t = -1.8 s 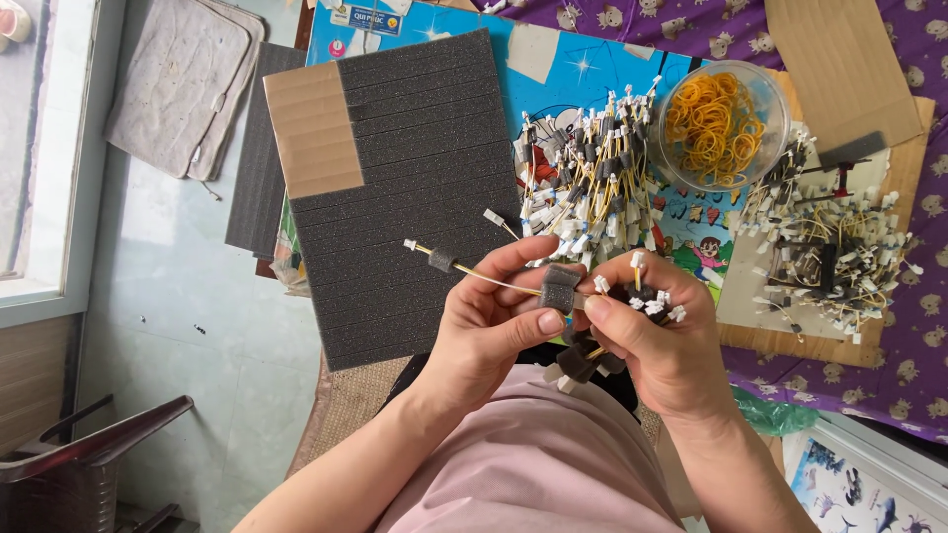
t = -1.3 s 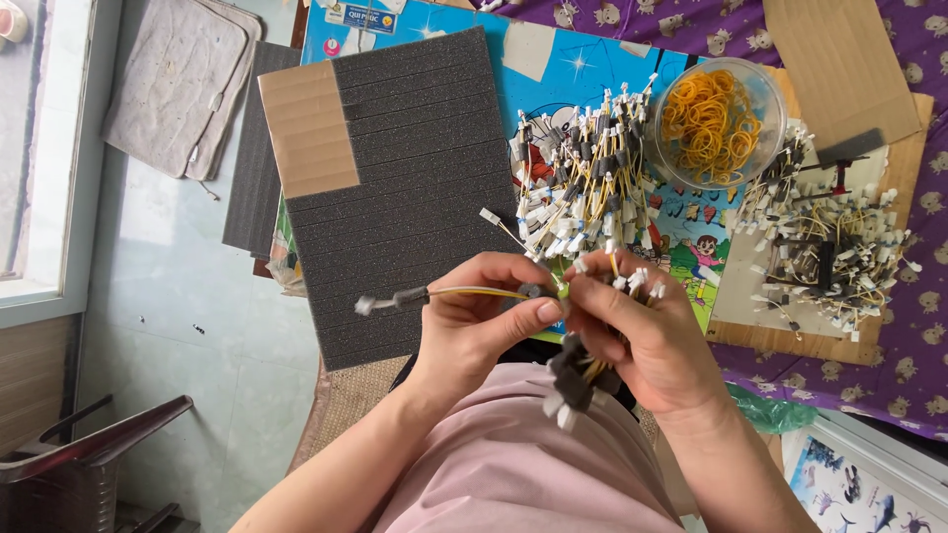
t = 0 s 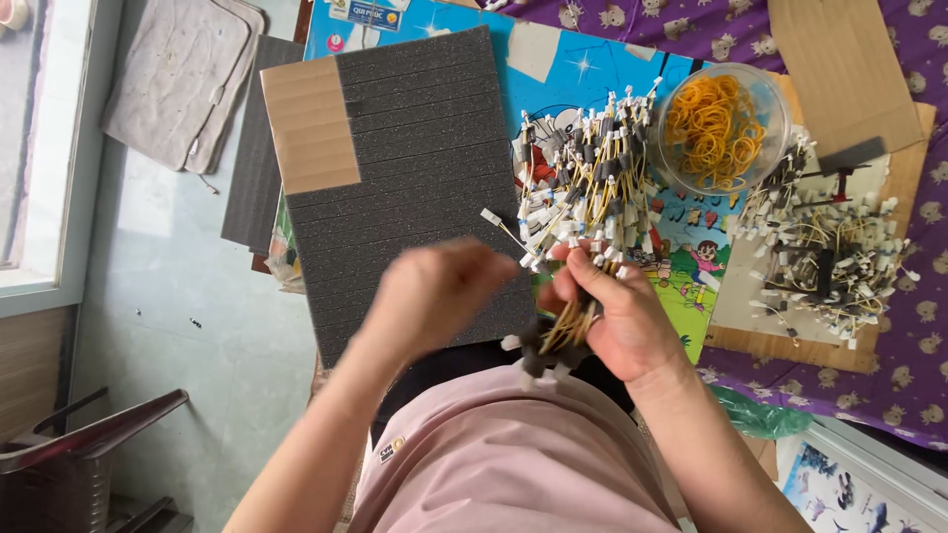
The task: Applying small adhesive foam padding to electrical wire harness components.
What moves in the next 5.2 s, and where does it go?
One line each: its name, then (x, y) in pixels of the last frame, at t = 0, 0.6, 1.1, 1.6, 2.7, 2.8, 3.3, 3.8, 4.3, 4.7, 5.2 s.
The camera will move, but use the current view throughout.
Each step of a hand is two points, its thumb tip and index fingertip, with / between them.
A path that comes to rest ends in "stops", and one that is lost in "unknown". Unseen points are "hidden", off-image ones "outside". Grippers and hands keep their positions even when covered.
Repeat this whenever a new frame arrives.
bunch of foam-padded wire harnesses: (570, 318) (542, 303) (537, 304) (531, 268) (590, 290) (594, 290) (594, 296) (592, 334) (603, 323) (585, 305) (593, 317)
yellow wire with white connectors: (515, 238) (515, 238) (515, 238) hidden (484, 208) (483, 219) (496, 227) (463, 301) (472, 260) (478, 229) (465, 272)
small gray foam strip: hidden (328, 198) (306, 180) (172, 195) (513, 289) (520, 289) (520, 284) (523, 276) (532, 264) (546, 245) (533, 270)
left hand: (497, 268)/(486, 270) (374, 205)/(356, 180) (319, 168)/(324, 176) (121, 196)/(122, 169) (525, 255)/(529, 272) (530, 257)/(535, 275) (534, 259)/(536, 267) (508, 271)/(515, 249) (514, 268)/(521, 214) (527, 299)/(544, 272) (528, 307)/(543, 226)
right hand: (580, 258)/(570, 252) (496, 319)/(472, 271) (489, 318)/(474, 267) (483, 273)/(483, 265) (575, 246)/(572, 237) (573, 253)/(572, 242) (560, 276)/(570, 265) (587, 282)/(581, 279) (569, 284)/(574, 280) (591, 247)/(597, 245) (562, 284)/(565, 279)

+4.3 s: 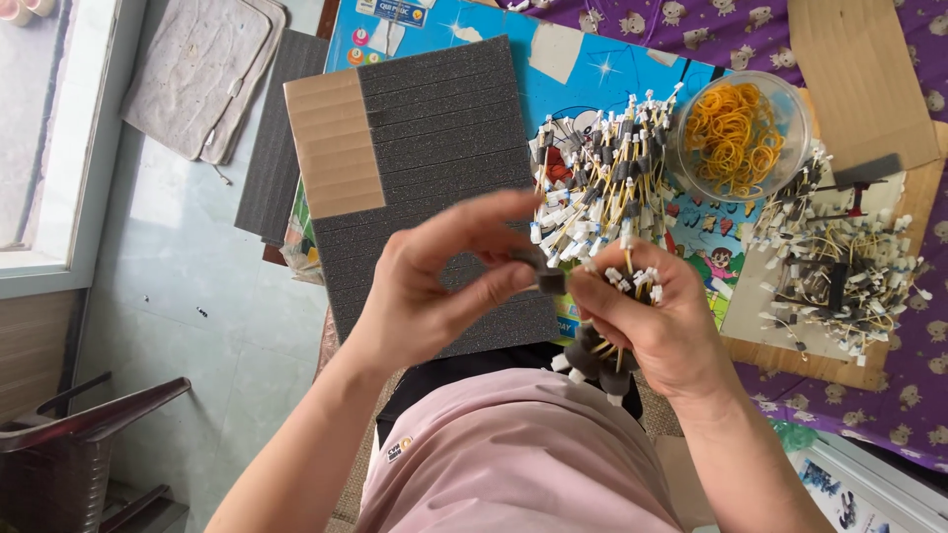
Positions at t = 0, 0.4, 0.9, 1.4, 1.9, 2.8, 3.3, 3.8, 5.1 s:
bunch of foam-padded wire harnesses: (610, 333) (594, 315) (600, 328) (587, 336) (556, 310) (544, 301) (563, 285) (571, 302) (587, 313)
yellow wire with white connectors: (487, 269) (494, 237) (482, 281) (458, 293) hidden hidden hidden hidden hidden
yellow wire with white connectors: hidden hidden hidden hidden hidden hidden hidden (466, 205) (488, 210)
small gray foam strip: (542, 272) (556, 254) (542, 279) (533, 285) hidden hidden hidden hidden hidden
small gray foam strip: hidden hidden hidden hidden hidden (157, 197) (421, 256) (518, 281) (523, 292)
left hand: (525, 277)/(534, 223) (535, 307)/(554, 281) (537, 316)/(553, 235) (535, 304)/(537, 280) (480, 282)/(476, 280) (122, 196)/(140, 172) (430, 246)/(439, 237) (525, 266)/(531, 278) (486, 263)/(507, 249)
right hand: (577, 293)/(583, 289) (601, 258)/(607, 256) (571, 294)/(573, 288) (577, 275)/(572, 262) (522, 264)/(522, 254) (512, 277)/(514, 262) (532, 247)/(543, 251) (558, 259)/(563, 244) (561, 279)/(561, 269)

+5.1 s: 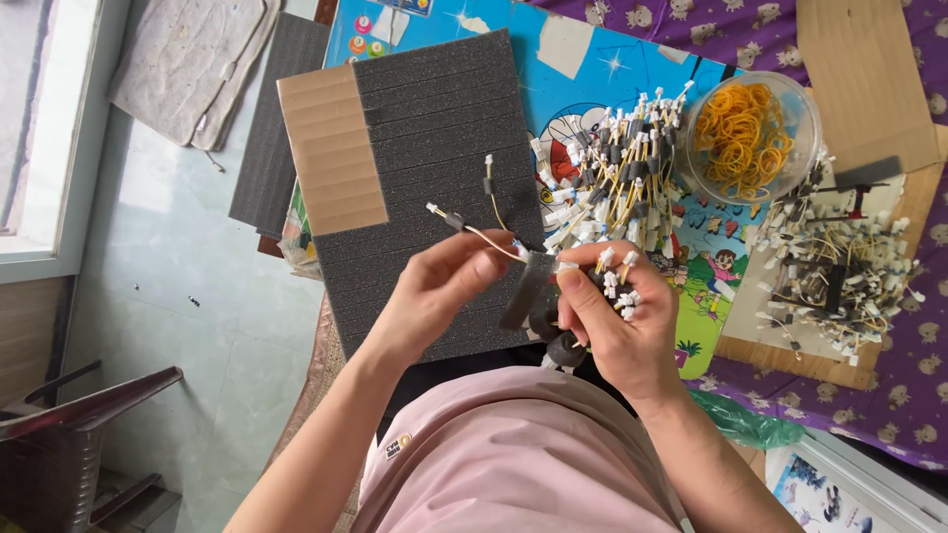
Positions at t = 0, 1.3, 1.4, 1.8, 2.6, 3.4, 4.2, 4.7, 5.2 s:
bunch of foam-padded wire harnesses: (592, 311) (602, 341) (602, 333) (597, 318) (598, 328) (603, 316) (526, 318) (525, 309) (524, 306)
yellow wire with white connectors: (489, 241) (497, 299) (497, 277) (494, 233) (475, 269) hidden hidden hidden hidden
yellow wire with white connectors: (495, 207) (495, 207) (495, 207) (495, 207) (495, 207) (495, 207) (448, 300) (447, 295) (447, 292)
small gray foam strip: (527, 289) (536, 277) (545, 280) (558, 260) (544, 281) hidden hidden hidden hidden
small gray foam strip: hidden hidden hidden hidden hidden hidden (345, 232) (345, 232) (326, 237)
left hand: (491, 259)/(512, 244) (516, 268)/(521, 237) (529, 287)/(529, 261) (536, 314)/(543, 295) (545, 304)/(562, 252) (535, 278)/(533, 275) (385, 236)/(379, 211) (228, 196)/(250, 215) (334, 239)/(333, 223)
right hand: (568, 276)/(568, 266) (564, 304)/(563, 297) (568, 294)/(568, 287) (597, 271)/(597, 258) (575, 291)/(574, 278) (602, 256)/(590, 249) (488, 291)/(480, 274) (483, 278)/(478, 260) (484, 274)/(480, 256)

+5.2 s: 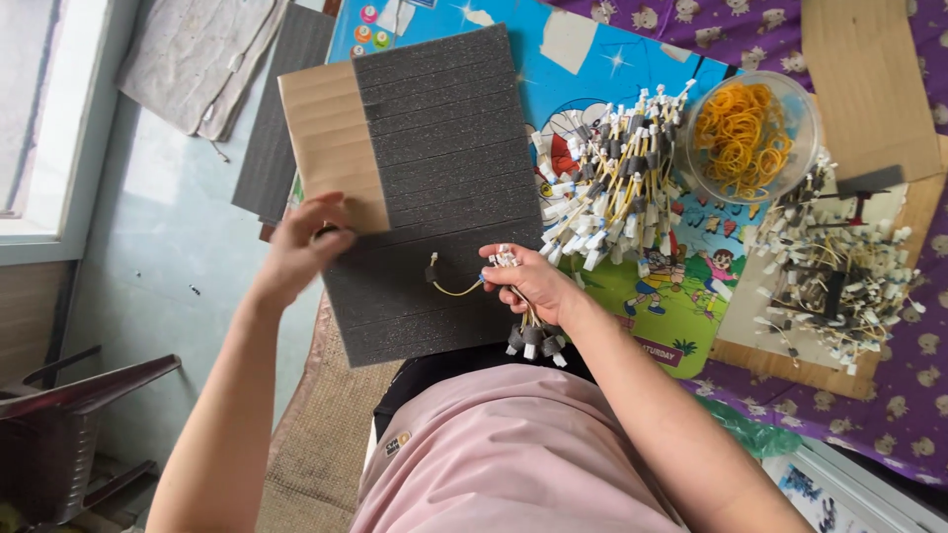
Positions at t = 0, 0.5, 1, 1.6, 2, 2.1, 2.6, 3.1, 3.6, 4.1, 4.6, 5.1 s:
bunch of foam-padded wire harnesses: (526, 308) (530, 317) (593, 317) (602, 320) (599, 334) (588, 356) (599, 354) (617, 323) (612, 327) (616, 330) (606, 323) (608, 323)
yellow wire with white connectors: (452, 292) (468, 288) (530, 202) (538, 213) (548, 213) (505, 287) (511, 329) (538, 278) (574, 212) (522, 249) (497, 271) (495, 263)
small gray foam strip: (332, 234) (320, 270) (541, 278) (551, 288) (528, 279) (527, 296) (525, 291) (564, 284) (567, 250) (561, 256) (551, 269) (549, 273)
left hand: (339, 237)/(338, 221) (314, 236)/(310, 192) (534, 288)/(529, 237) (539, 281)/(518, 254) (507, 292)/(522, 285) (502, 283)/(525, 270) (513, 269)/(548, 220) (552, 350)/(556, 326) (556, 324)/(556, 270) (548, 306)/(558, 232) (550, 308)/(560, 249) (553, 310)/(570, 251)
right hand: (487, 275)/(483, 257) (505, 270)/(501, 273) (576, 282)/(580, 274) (566, 301)/(580, 288) (600, 291)/(599, 282) (597, 304)/(588, 300) (562, 327)/(564, 326) (585, 276)/(592, 283) (600, 295)/(605, 279) (571, 310)/(580, 294) (580, 298)/(580, 288) (578, 297)/(576, 287)

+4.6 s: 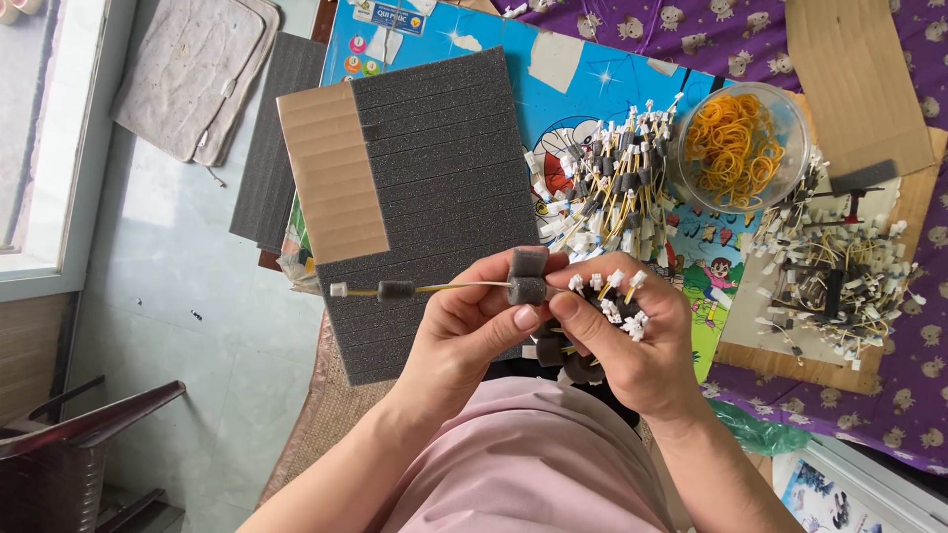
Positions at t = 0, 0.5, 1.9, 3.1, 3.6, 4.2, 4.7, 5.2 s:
bunch of foam-padded wire harnesses: (587, 326) (588, 326) (545, 322) (680, 316) (650, 334) (635, 334) (656, 346) (619, 367)
yellow wire with white connectors: hidden hidden hidden hidden (629, 244) (544, 262) (559, 243) (508, 304)
small gray foam strip: hidden hidden (356, 261) (387, 232) (584, 302) (585, 302) (590, 307) (577, 317)
left hand: (530, 314)/(539, 254) (533, 315)/(549, 256) (398, 278)/(384, 243) (385, 226)/(384, 195) (577, 314)/(579, 321) (578, 312)/(587, 317) (584, 312)/(594, 320) (539, 311)/(552, 293)
right hand: (561, 302)/(560, 292) (557, 301)/(556, 291) (498, 279)/(505, 298) (635, 284)/(649, 281) (668, 289)/(649, 276) (630, 302)/(615, 286) (614, 326)/(628, 303) (643, 310)/(625, 317)

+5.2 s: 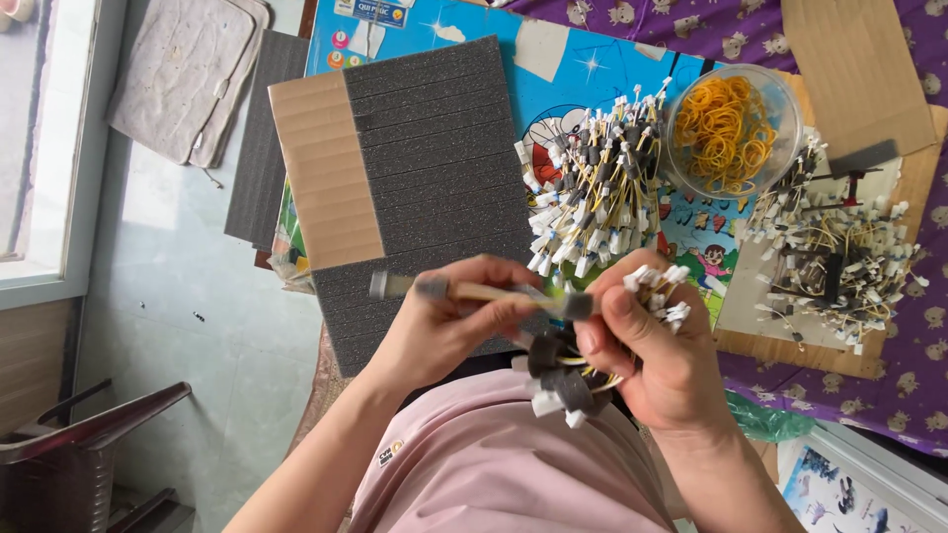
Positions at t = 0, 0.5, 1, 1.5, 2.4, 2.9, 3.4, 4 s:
bunch of foam-padded wire harnesses: (600, 352) (604, 345) (628, 316) (611, 325) (589, 340) (574, 319) (518, 313) (503, 313)
yellow wire with white connectors: (489, 293) (504, 340) (521, 240) (488, 258) (465, 300) (544, 310) hidden hidden
small gray foam strip: (555, 303) (526, 293) (575, 282) (549, 281) (535, 300) hidden hidden hidden
small gray foam strip: hidden hidden hidden hidden (341, 273) (341, 273) (342, 264) (196, 268)
left hand: (521, 300)/(535, 281) (493, 272)/(517, 239) (551, 344)/(568, 312) (538, 323)/(554, 275) (545, 329)/(558, 270) (545, 345)/(522, 369) (395, 272)/(377, 239) (95, 263)/(161, 253)
right hand: (622, 295)/(606, 303) (573, 313)/(574, 323) (616, 258)/(615, 279) (583, 300)/(589, 294) (573, 299)/(570, 309) (570, 251)/(545, 238) (477, 290)/(483, 279) (473, 285)/(479, 282)

